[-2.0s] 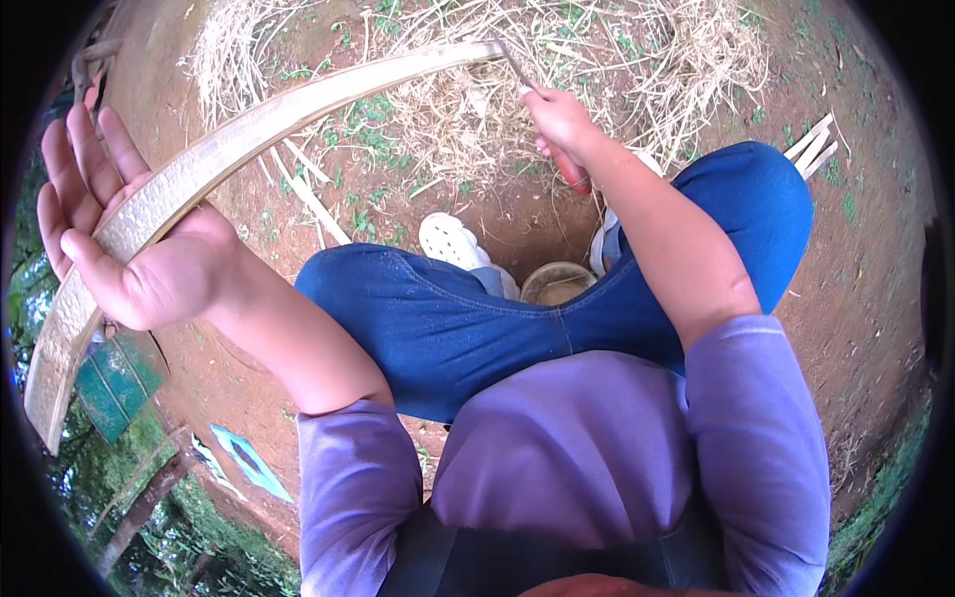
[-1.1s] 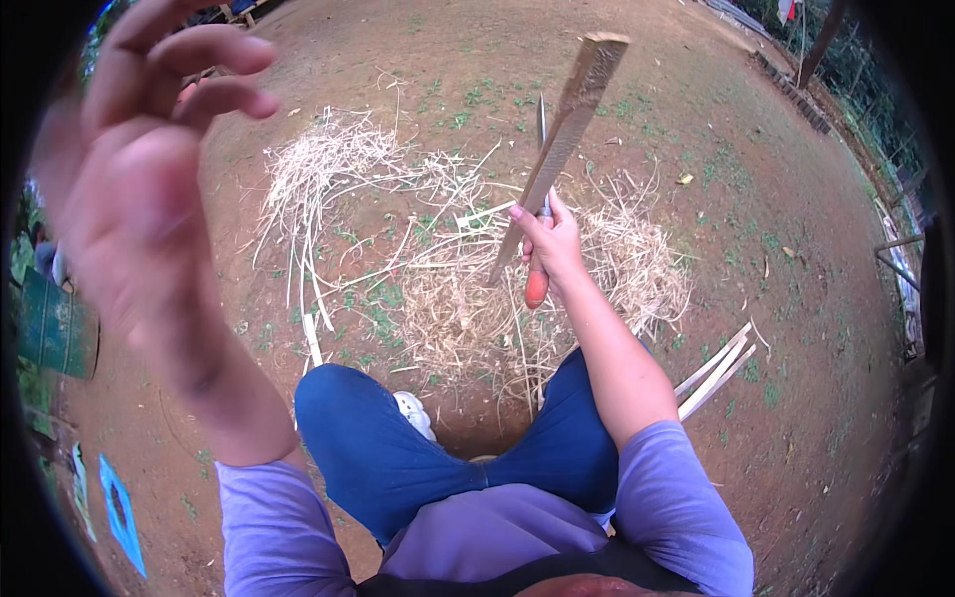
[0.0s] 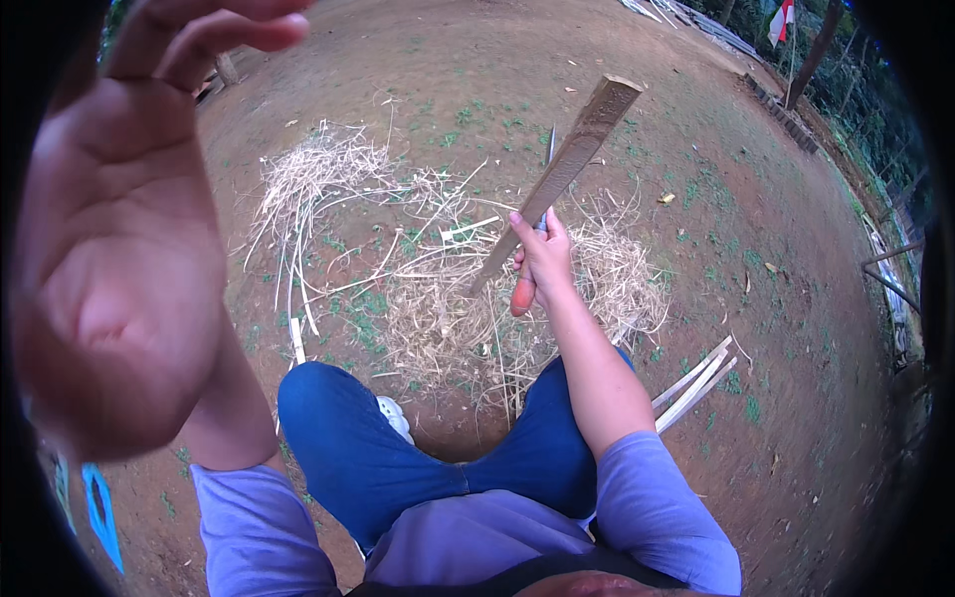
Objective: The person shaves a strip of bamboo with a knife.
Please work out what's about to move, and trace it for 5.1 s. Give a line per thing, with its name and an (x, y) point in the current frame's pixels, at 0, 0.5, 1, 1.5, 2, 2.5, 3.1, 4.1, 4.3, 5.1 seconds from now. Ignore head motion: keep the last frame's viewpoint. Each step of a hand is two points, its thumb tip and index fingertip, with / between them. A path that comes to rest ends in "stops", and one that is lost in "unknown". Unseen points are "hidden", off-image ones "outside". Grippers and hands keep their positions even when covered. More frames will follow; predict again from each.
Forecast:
long flat bamboo strip: (552, 182) (434, 185) (336, 199) (387, 269) (376, 268) (382, 244) (390, 213) (333, 236) (356, 234) (357, 188)
large knife with orange handle: (540, 224) (484, 229) (512, 234) (511, 343) (520, 224) (493, 238) (519, 225) (497, 268) (475, 282) (466, 331)
right hand: (512, 217)/(532, 202) (451, 238)/(489, 208) (496, 242)/(500, 219) (506, 346)/(508, 347) (516, 222)/(511, 228) (482, 253)/(486, 244) (506, 244)/(511, 232) (482, 275)/(492, 281) (461, 293)/(470, 289) (454, 345)/(466, 357)

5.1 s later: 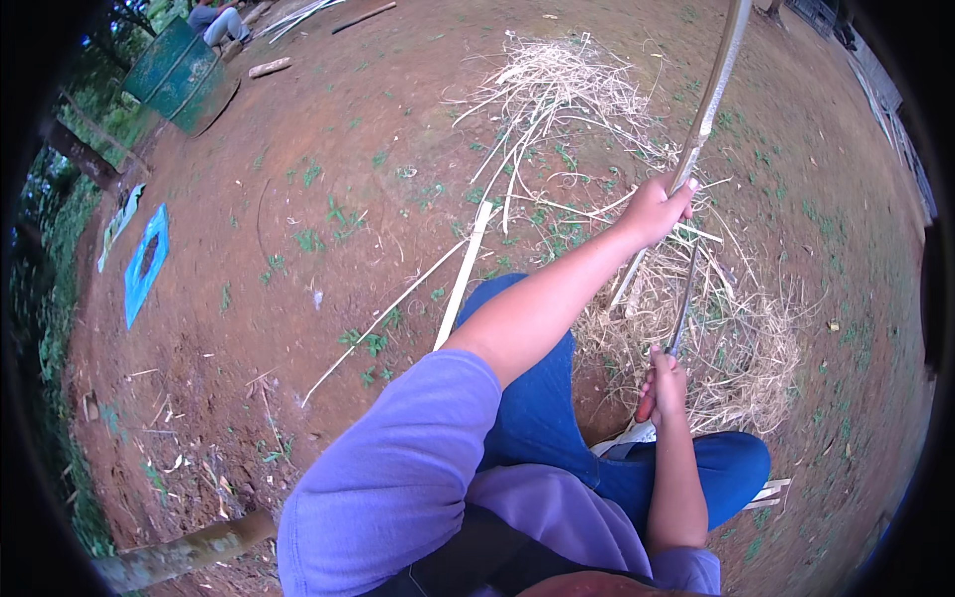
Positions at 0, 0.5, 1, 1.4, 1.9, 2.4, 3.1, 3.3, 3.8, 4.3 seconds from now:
long flat bamboo strip: (689, 157) (639, 172) (646, 175) stops
large knife with orange handle: (673, 343) (627, 322) (623, 318) (619, 323) (613, 317) (613, 327) (607, 325) (611, 342) (612, 337) (619, 314)
left hand: (694, 184)/(690, 200) (662, 175)/(657, 199) (674, 185)/(674, 197) (678, 185)/(672, 196) (685, 192)/(680, 203) (677, 180)/(675, 193) stops
right hand: (656, 348)/(656, 363) (599, 332)/(608, 350) (597, 331)/(601, 347) (592, 335)/(598, 354) (597, 339)/(603, 351) (590, 344)/(595, 352) (597, 346)/(594, 352) (594, 357)/(589, 362) (606, 352)/(603, 357) (597, 333)/(601, 340)

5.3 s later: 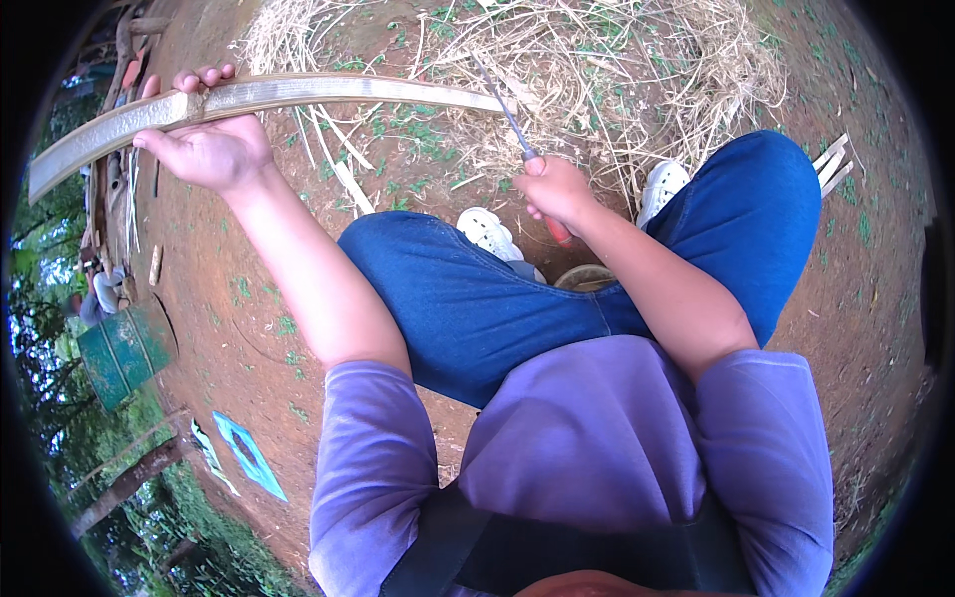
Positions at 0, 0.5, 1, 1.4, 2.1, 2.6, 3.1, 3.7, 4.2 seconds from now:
long flat bamboo strip: (261, 93) (287, 128) (314, 123) (314, 108) (302, 122) (293, 125) (276, 116) (250, 119) (193, 147)
large knife with orange handle: (524, 145) (521, 198) (485, 207) (489, 190) (519, 186) (530, 177) (531, 166) (562, 171) (551, 169)
left hand: (127, 158)/(156, 84) (127, 265)/(184, 130) (123, 275)/(188, 131) (116, 240)/(175, 116) (123, 251)/(173, 133) (127, 257)/(177, 138) (128, 238)/(183, 117) (130, 212)/(183, 113) (135, 208)/(188, 123)
right hand: (517, 180)/(527, 188) (520, 250)/(544, 252) (508, 262)/(524, 248) (506, 240)/(520, 228) (518, 232)/(537, 236) (527, 224)/(544, 227) (534, 212)/(550, 214) (560, 198)/(569, 204) (552, 194)/(563, 202)

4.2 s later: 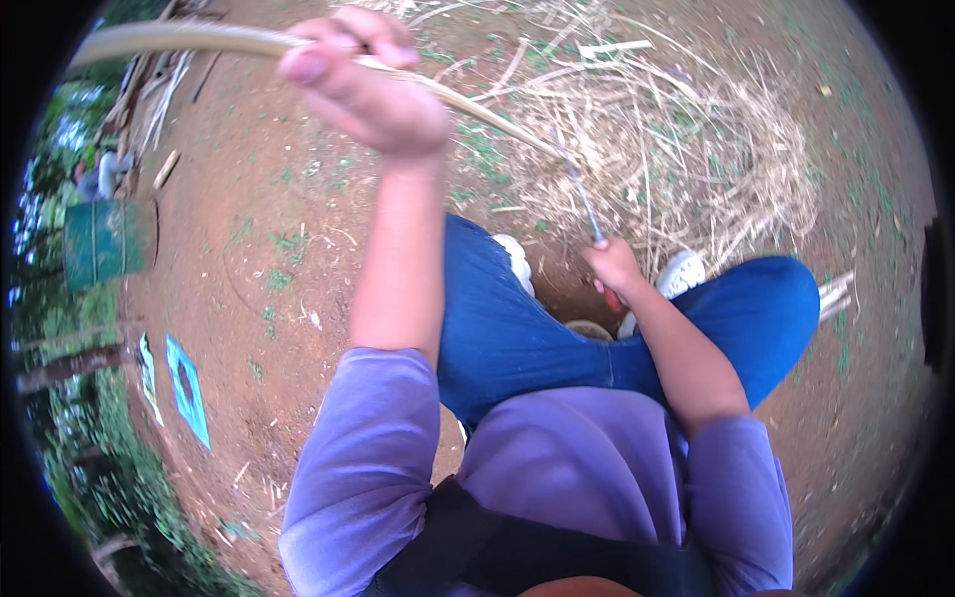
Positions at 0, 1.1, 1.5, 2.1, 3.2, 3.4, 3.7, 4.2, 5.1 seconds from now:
long flat bamboo strip: (358, 63) (324, 34) (327, 15) outside (523, 51) (561, 67) (554, 62) (504, 52) outside
large knife with orange handle: (594, 227) (583, 199) (589, 207) (623, 172) (767, 93) (683, 91) (672, 99) (670, 99) (584, 139)
left hand: (271, 83)/(351, 36) (307, 32)/(359, 27) (323, 28)/(377, 21) outside (552, 67)/(544, 60) (581, 70)/(566, 64) (545, 17)/outside outside/(425, 1) outside
right hand: (587, 249)/(594, 260) (574, 234)/(585, 238) (580, 240)/(588, 243) (608, 201)/(617, 205) (713, 112)/(722, 127) (662, 137)/(678, 148) (647, 140)/(658, 148) (643, 133)/(650, 140) (604, 156)/(588, 205)

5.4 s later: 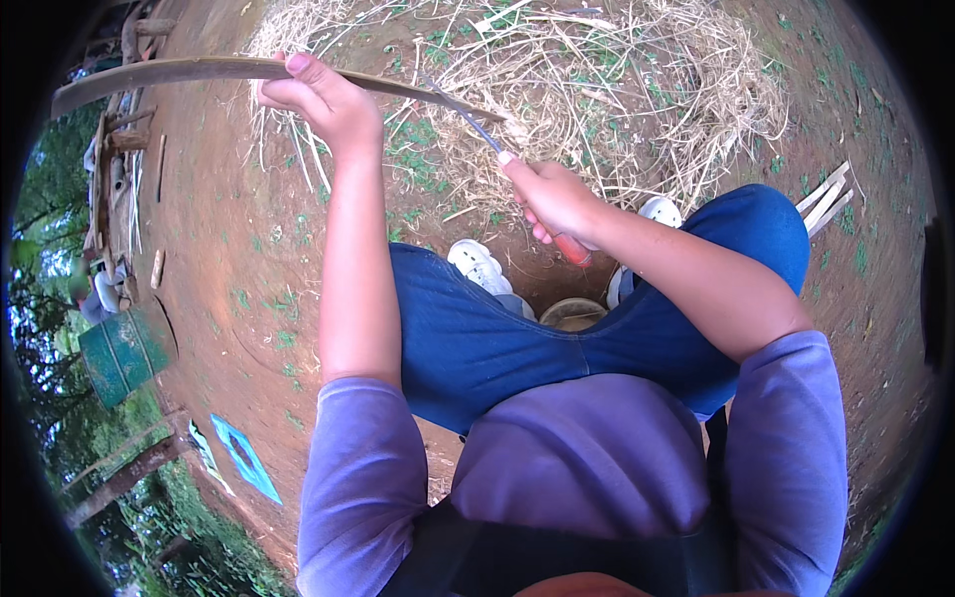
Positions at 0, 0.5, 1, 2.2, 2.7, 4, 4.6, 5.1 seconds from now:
long flat bamboo strip: (291, 70) (292, 67) (279, 87) (279, 87) (288, 84) (297, 98) (289, 98) (299, 99)
large knife with orange handle: (497, 149) (460, 130) (475, 131) (503, 133) (529, 132) (510, 159) (460, 148) (448, 152)
left hand: (292, 55)/(290, 59) (295, 52)/(287, 59) (284, 65)/(271, 70) (272, 68)/(270, 79) (265, 72)/(288, 66) (231, 119)/(287, 73) (251, 103)/(283, 76) (244, 108)/(273, 76)
right hand: (501, 154)/(518, 200) (485, 144)/(511, 197) (488, 133)/(516, 191) (504, 139)/(535, 180) (531, 135)/(560, 175) (508, 160)/(529, 200) (472, 163)/(510, 205) (464, 166)/(505, 210)

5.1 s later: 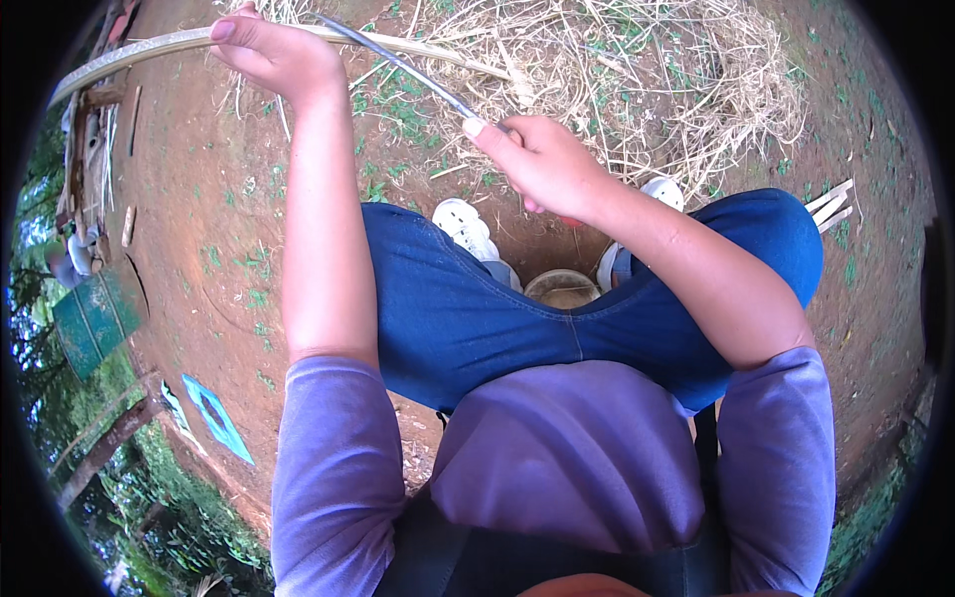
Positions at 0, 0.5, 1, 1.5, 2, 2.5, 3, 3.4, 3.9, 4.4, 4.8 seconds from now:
long flat bamboo strip: (284, 31) (292, 27) (289, 17) (245, 86) (216, 121) (225, 119) (210, 41) (211, 26) outside outside (608, 42)
large knife with orange handle: (455, 104) (453, 107) (517, 100) (535, 108) (424, 122) (457, 129) (546, 8) outside outside outside (737, 11)
left hand: (213, 42)/(257, 7) (210, 35)/(252, 2) (220, 22)/outside (146, 107)/(178, 72) (181, 110)/(209, 107) (188, 103)/(220, 100) outside/(213, 17) (197, 45)/(248, 1) outside outside/(522, 30) outside
right hand: (473, 122)/(513, 176) (473, 125)/(496, 163) (522, 108)/(537, 153) (525, 129)/(544, 118) (445, 164)/(420, 105) (461, 169)/(463, 147) (528, 36)/(523, 18) (643, 5)/(627, 5) outside/(670, 13) outside outside

